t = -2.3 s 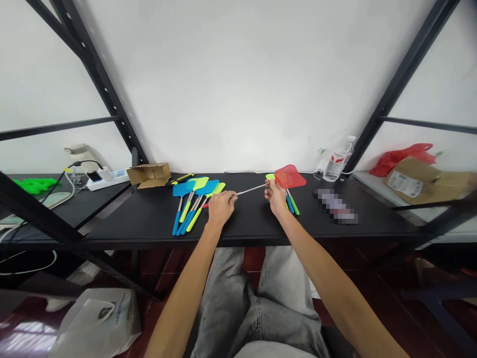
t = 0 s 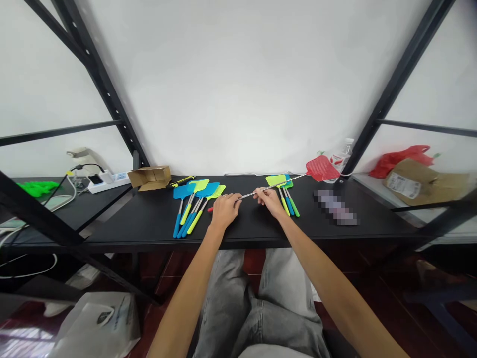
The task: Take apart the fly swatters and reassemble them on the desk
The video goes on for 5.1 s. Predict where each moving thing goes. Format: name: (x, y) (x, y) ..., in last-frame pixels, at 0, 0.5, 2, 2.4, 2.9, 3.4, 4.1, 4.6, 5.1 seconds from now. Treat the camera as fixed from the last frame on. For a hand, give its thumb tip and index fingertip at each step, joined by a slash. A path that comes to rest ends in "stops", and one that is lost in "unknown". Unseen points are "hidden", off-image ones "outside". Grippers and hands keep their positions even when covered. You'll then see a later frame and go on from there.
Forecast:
red telescopic fly swatter: (271, 187) (273, 186) (264, 192) (266, 192) (259, 191) (265, 188) (272, 188) (272, 187) (276, 185)
left hand: (240, 201)/(242, 198) (247, 201)/(247, 198) (246, 201)/(246, 196) (245, 197)/(245, 195) (235, 194)/(236, 193) (220, 194)/(221, 192) (222, 200)/(223, 196) (227, 202)/(228, 199) (239, 200)/(240, 198)
right hand: (258, 188)/(255, 194) (256, 191)/(253, 197) (256, 194)/(250, 195) (259, 192)/(254, 194) (266, 185)/(261, 189) (292, 178)/(280, 185) (285, 179)/(278, 187) (278, 181)/(270, 188) (262, 187)/(255, 192)

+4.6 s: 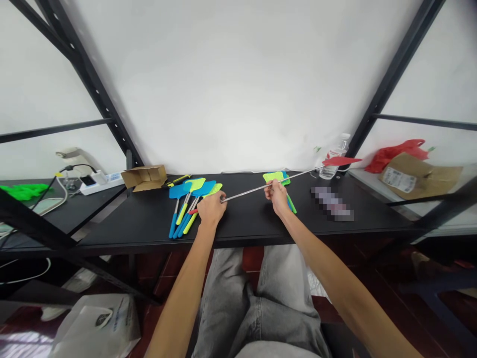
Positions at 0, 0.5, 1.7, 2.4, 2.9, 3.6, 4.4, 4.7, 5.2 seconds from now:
red telescopic fly swatter: (268, 185) (273, 182) (274, 180) (273, 183) (267, 183) (264, 183) (264, 186) (253, 189) (253, 188)
left hand: (224, 201)/(225, 197) (235, 199)/(236, 196) (236, 198)/(235, 199) (234, 201)/(233, 201) (239, 202)/(236, 205) (239, 201)/(237, 205) (238, 201)/(236, 209) stops
right hand: (274, 179)/(266, 186) (258, 185)/(251, 190) (260, 184)/(253, 184) (277, 177)/(273, 184) (258, 186)/(254, 189) (273, 178)/(263, 176) (280, 175)/(272, 178) (259, 185)/(255, 186) (264, 181)/(261, 187)

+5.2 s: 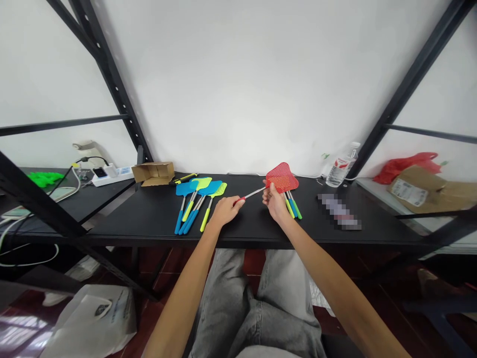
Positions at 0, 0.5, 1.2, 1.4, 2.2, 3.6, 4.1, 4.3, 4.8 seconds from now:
red telescopic fly swatter: (260, 190) (259, 191) (262, 185) (270, 188) (265, 177) (272, 192) (279, 194) stops
left hand: (244, 200)/(240, 209) (242, 200)/(239, 209) (243, 199)/(242, 207) (246, 202)/(245, 208) (249, 210)/(245, 212) (245, 207)/(245, 210) stops
right hand: (272, 184)/(268, 189) (273, 185)/(267, 187) (251, 198)/(247, 198) (253, 196)/(250, 198) (247, 204)/(249, 197) (281, 202)/(282, 199) (276, 205)/(281, 195) (281, 206)/(281, 198) (284, 205)/(280, 198)

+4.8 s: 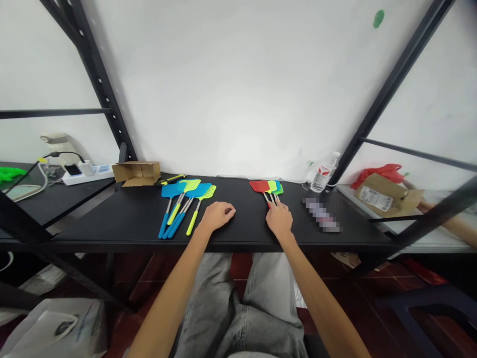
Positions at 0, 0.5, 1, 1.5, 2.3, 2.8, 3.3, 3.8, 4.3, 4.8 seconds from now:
lime green telescopic fly swatter: (198, 207) (199, 208) (212, 210) (226, 202) (237, 198) (240, 195) (245, 196) (248, 195) stops
left hand: (233, 210)/(234, 213) (214, 203)/(212, 200) (218, 204)/(223, 199) (231, 200)/(237, 195) (235, 201)/(233, 200) (230, 201)/(231, 201) (236, 202)/(235, 201) stops
right hand: (272, 209)/(268, 202) (269, 208)/(267, 201) (264, 207)/(260, 202) (232, 200)/(229, 198) (242, 193)/(242, 193) (250, 189)/(247, 190) (240, 195)/(237, 198) (248, 190)/(244, 195) (257, 187)/(252, 192) (239, 197)/(237, 201)

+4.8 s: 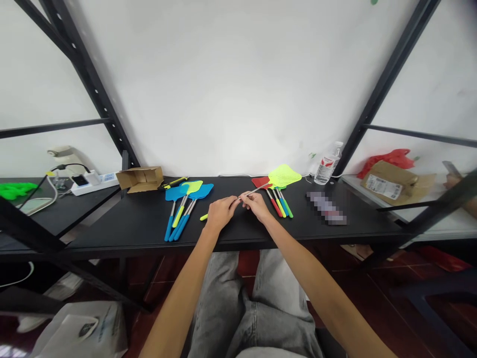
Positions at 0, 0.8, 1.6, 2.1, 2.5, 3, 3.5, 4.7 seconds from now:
lime green telescopic fly swatter: (251, 193) (255, 190) (255, 190) (257, 189) (260, 188) stops
right hand: (241, 195)/(239, 199) (254, 186)/(249, 191) (260, 184)/(255, 189) (245, 192)/(242, 197) (258, 184)/(254, 190) (244, 194)/(242, 196) (249, 189)/(245, 193) (245, 193)/(242, 197)

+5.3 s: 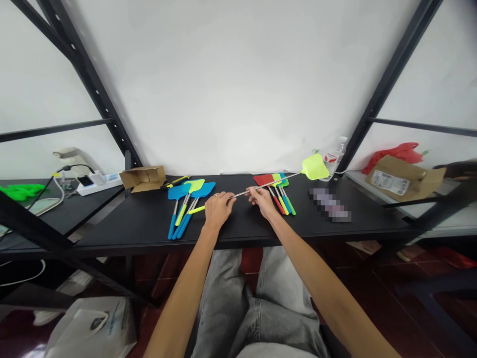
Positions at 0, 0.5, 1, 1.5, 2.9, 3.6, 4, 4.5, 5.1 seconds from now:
lime green telescopic fly swatter: (259, 187) (264, 186) (262, 186) (266, 186) (275, 180) (276, 178) (276, 178) (273, 187) (272, 185)
left hand: (234, 198)/(234, 197) (236, 198)/(236, 197) (231, 196)/(231, 195) (218, 195)/(219, 194) (236, 203)/(232, 203) (240, 203)/(238, 202) (241, 203)/(237, 204) (235, 202)/(233, 202) (236, 203)/(235, 202)
right hand: (250, 188)/(246, 190) (249, 189)/(245, 193) (255, 184)/(251, 188) (267, 179)/(260, 186) (264, 181)/(257, 188) (247, 191)/(243, 196) (244, 195)/(241, 197) (273, 179)/(265, 182) (261, 184)/(252, 191)

